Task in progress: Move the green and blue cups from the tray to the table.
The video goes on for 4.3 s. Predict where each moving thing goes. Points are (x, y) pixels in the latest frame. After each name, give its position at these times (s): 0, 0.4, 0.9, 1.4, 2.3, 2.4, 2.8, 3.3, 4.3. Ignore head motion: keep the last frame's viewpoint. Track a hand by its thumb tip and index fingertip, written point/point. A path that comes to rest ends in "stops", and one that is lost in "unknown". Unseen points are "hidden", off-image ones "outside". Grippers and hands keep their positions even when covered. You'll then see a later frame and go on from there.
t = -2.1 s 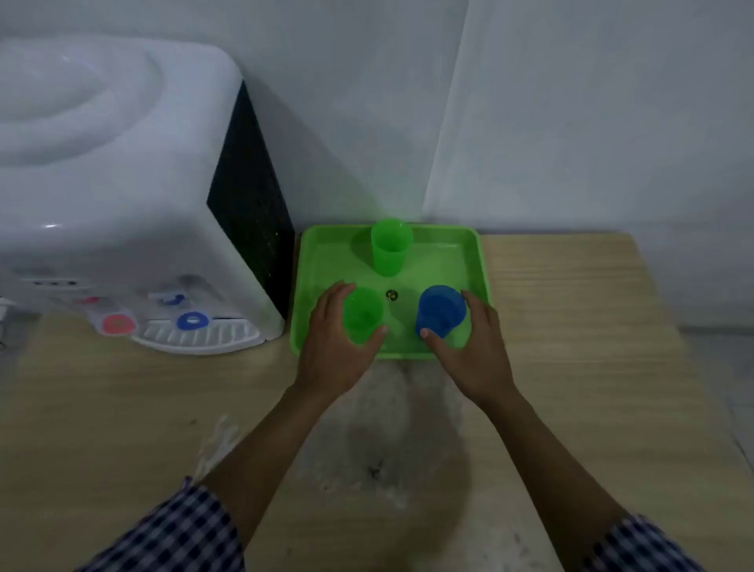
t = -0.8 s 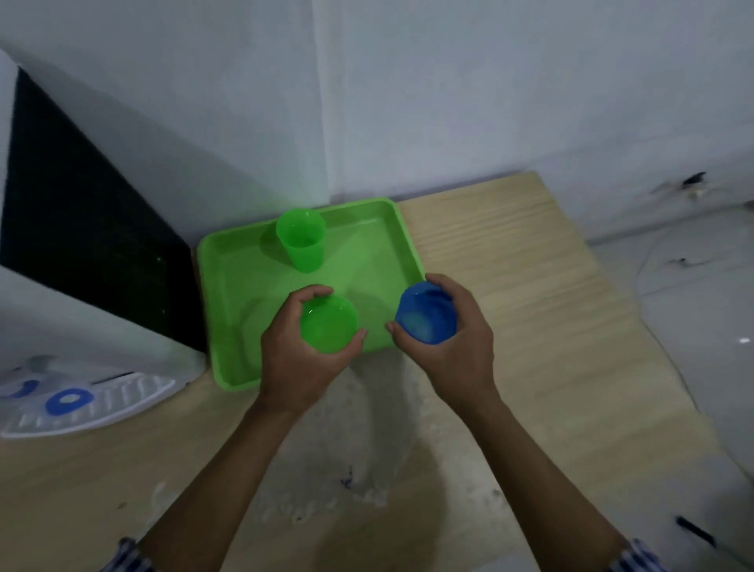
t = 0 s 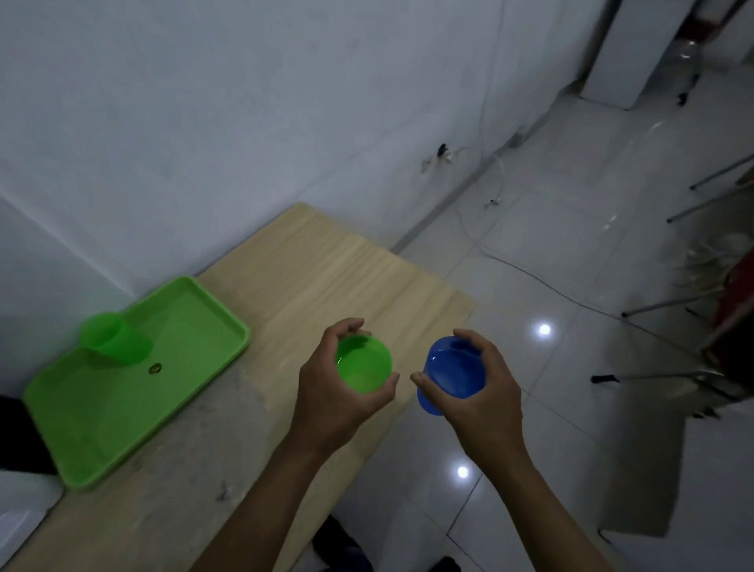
green plastic cup: (363, 363) (530, 366) (655, 311) (728, 254) outside outside outside outside outside
blue plastic cup: (451, 372) (604, 392) (721, 374) outside outside outside outside outside outside
left hand: (400, 382)/(365, 324) (570, 398)/(538, 323) (690, 344)/(676, 282) outside outside outside outside outside outside
right hand: (415, 384)/(452, 334) (580, 396)/(635, 357) (694, 354)/outside outside outside outside outside outside outside

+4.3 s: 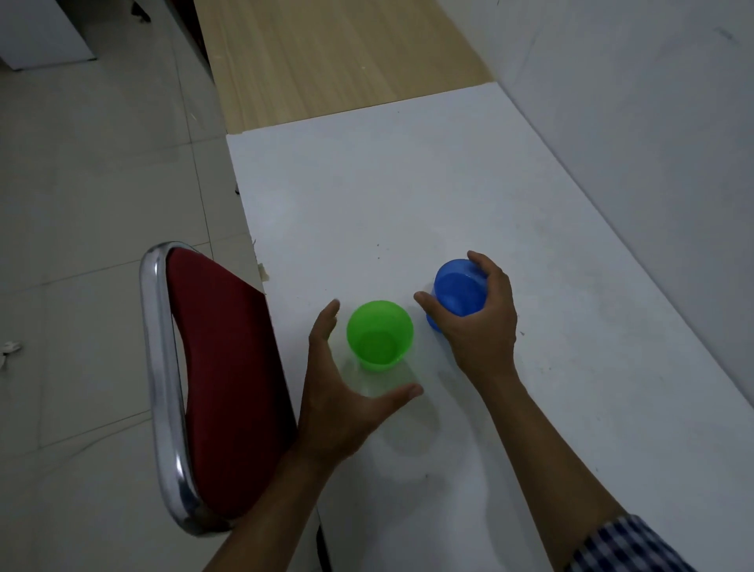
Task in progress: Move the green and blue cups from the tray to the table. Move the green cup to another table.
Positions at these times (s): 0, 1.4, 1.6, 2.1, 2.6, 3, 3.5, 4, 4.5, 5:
green plastic cup: (379, 336) (424, 418) outside outside hidden outside outside outside outside outside
left hand: (416, 387)/(337, 304) (392, 420)/(352, 359) (406, 512)/(381, 426) outside outside outside outside outside outside outside
right hand: (421, 295)/(471, 253) (377, 440)/(430, 366) outside/(474, 516) outside unknown

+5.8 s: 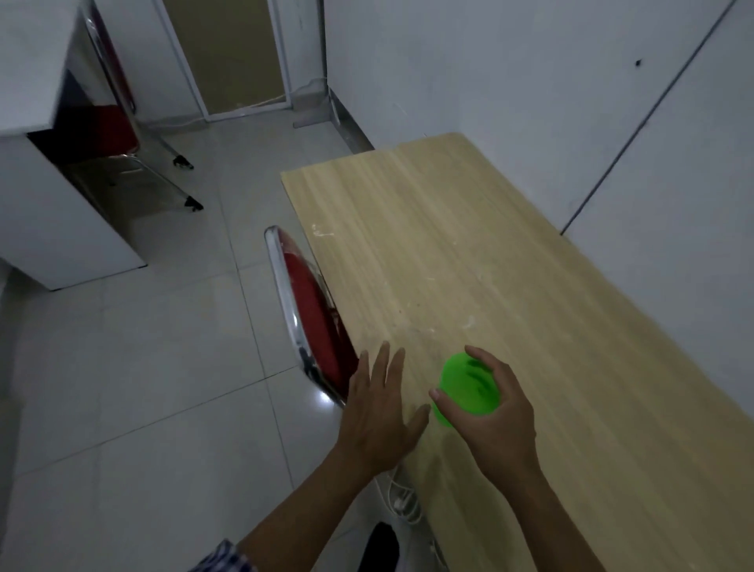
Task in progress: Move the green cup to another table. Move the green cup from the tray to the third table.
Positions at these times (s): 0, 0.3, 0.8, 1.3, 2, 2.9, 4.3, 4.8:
green plastic cup: (467, 386) (462, 337) (445, 296) (435, 256) (432, 251) (432, 251) hidden hidden
left hand: (429, 405)/(399, 350) (423, 338)/(394, 301) (421, 325)/(394, 290) (421, 326)/(394, 292) (420, 326)/(394, 291) (327, 526)/(307, 482) outside unknown
right hand: (431, 397)/(461, 352) (434, 340)/(458, 307) (422, 296)/(441, 269) (415, 253)/(434, 231) (429, 246)/(464, 227) (341, 477)/(355, 433) outside unknown

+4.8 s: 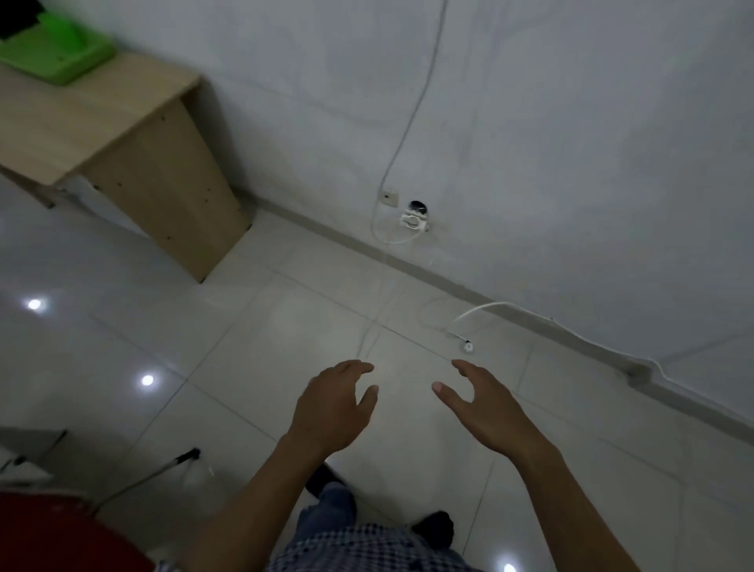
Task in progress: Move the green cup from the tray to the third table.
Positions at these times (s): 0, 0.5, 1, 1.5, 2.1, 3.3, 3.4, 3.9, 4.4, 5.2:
left hand: (374, 385)/(369, 364) (217, 329)/(219, 315) (125, 289)/(126, 281) (65, 224)/(67, 221) outside outside outside (7, 81)/(6, 75) (17, 86)/(12, 76) (20, 89)/(12, 75)
right hand: (437, 381)/(452, 358) (261, 322)/(285, 300) (170, 275)/(190, 258) (110, 210)/(130, 201) outside/(26, 151) outside outside outside/(14, 48) (6, 31)/(36, 19) (39, 22)/(60, 12)

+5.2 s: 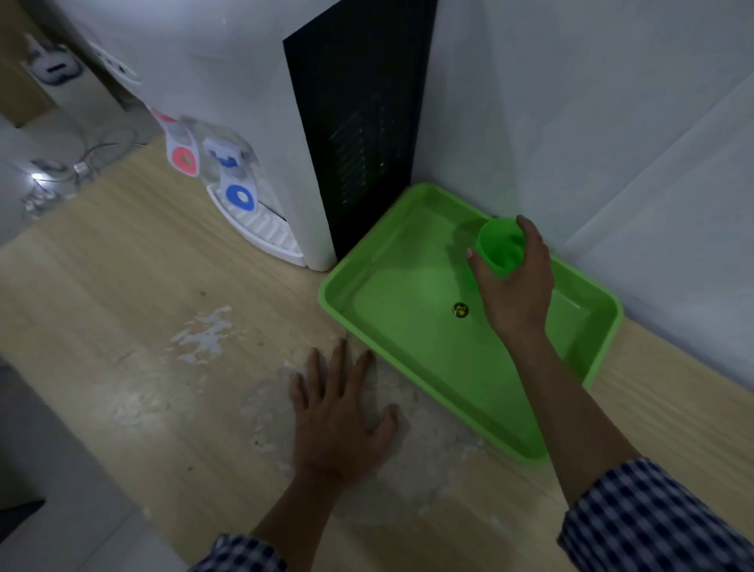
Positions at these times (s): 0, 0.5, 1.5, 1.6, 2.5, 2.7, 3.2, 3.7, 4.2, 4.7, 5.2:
green plastic cup: (500, 249) (524, 408) outside hidden hidden hidden hidden hidden hidden hidden hidden
left hand: (392, 410)/(363, 351) (391, 411)/(364, 359) outside outside unknown
right hand: (470, 249)/(519, 220) (473, 420)/(551, 369) unknown

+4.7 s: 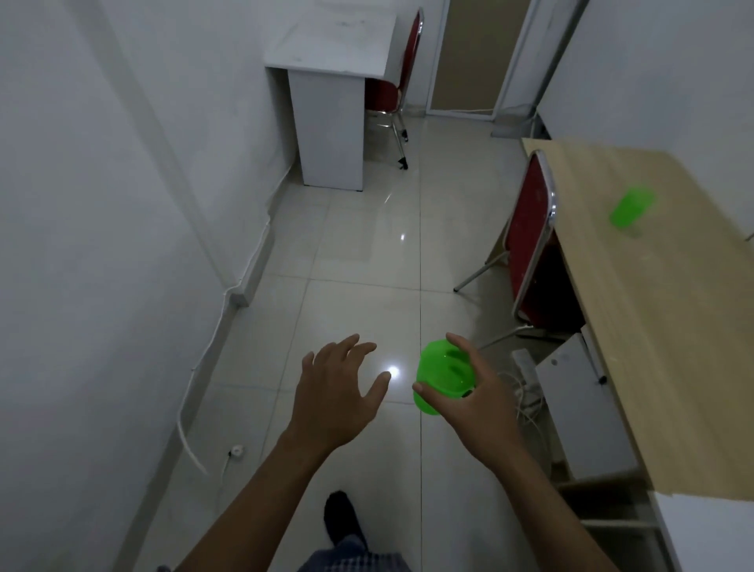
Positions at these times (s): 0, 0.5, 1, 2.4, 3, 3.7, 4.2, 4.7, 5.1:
green plastic cup: (444, 374) (432, 253) (455, 153) (450, 59) (462, 38) (438, 17) (424, 1) outside outside
left hand: (386, 375)/(371, 344) (386, 261)/(375, 246) (423, 164)/(412, 156) (428, 66)/(421, 66) (441, 46)/(434, 45) (422, 26)/(416, 27) (410, 16)/(403, 15) (389, 12)/(382, 12) (372, 14)/(362, 15)
right hand: (416, 389)/(447, 334) (410, 258)/(437, 229) (438, 157)/(456, 137) (440, 61)/(451, 51) (453, 40)/(462, 30) (431, 21)/(437, 11) (419, 3)/outside (402, 1)/outside outside

